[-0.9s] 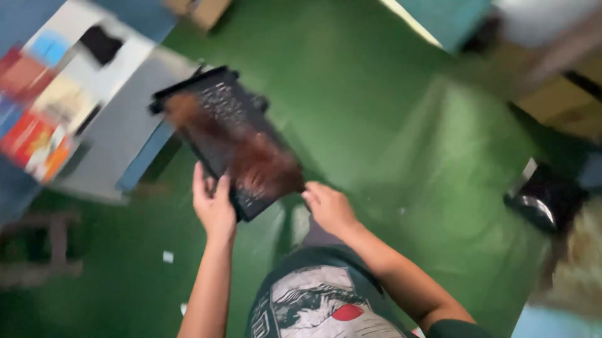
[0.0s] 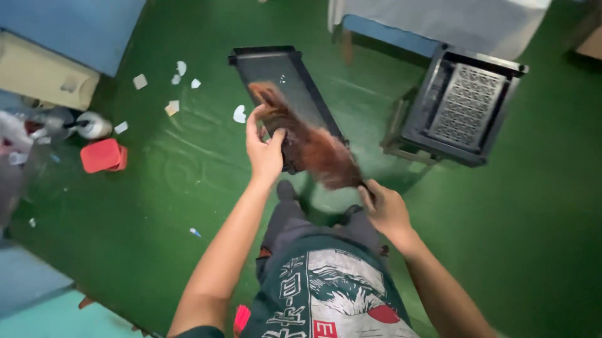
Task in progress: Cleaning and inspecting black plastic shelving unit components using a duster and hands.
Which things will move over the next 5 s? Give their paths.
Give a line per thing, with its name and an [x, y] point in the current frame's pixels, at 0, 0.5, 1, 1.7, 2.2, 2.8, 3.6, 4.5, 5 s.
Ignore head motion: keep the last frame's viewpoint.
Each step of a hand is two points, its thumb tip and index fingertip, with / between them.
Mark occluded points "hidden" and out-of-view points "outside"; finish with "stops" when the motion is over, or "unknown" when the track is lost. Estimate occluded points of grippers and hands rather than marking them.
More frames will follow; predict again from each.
brown feather duster: [318, 150] [293, 123] [304, 83] [373, 58] [352, 99] [342, 81] [359, 88] [358, 82] [356, 82]
black perforated plastic shelf panel: [287, 103] [263, 103] [275, 115] [295, 125] [320, 79] [322, 75] [337, 61] [338, 57] [322, 40]
left hand: [282, 132]/[263, 107] [267, 124]/[249, 102] [281, 130]/[277, 123] [297, 124]/[296, 112] [315, 65]/[316, 59] [324, 59]/[322, 55] [316, 44]/[312, 44] [303, 75]/[304, 61] [298, 54]/[295, 44]
right hand: [361, 188]/[366, 189] [326, 175]/[331, 179] [292, 160]/[317, 137] [337, 129]/[352, 127] [342, 156]/[343, 164] [354, 137]/[355, 146] [356, 141]/[357, 152] [364, 135]/[364, 147] [358, 133]/[359, 144]

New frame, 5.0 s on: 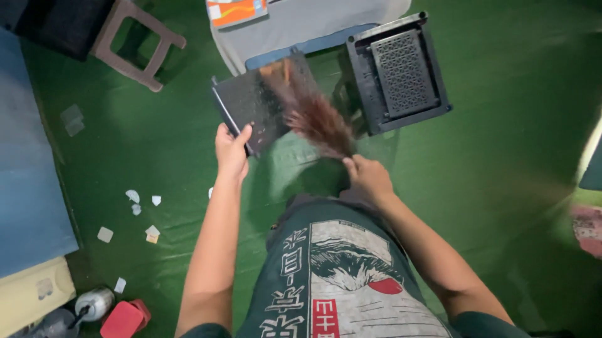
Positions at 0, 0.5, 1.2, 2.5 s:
brown feather duster: [315, 117] [315, 114] [345, 88] [350, 105]
black perforated plastic shelf panel: [263, 103] [265, 99] [286, 98] [301, 102]
left hand: [251, 128]/[243, 121] [255, 127]/[241, 119] [269, 150]/[273, 138] [265, 116]/[270, 106]
right hand: [346, 159]/[353, 166] [344, 160]/[353, 169] [359, 133]/[350, 151] [370, 159]/[374, 164]

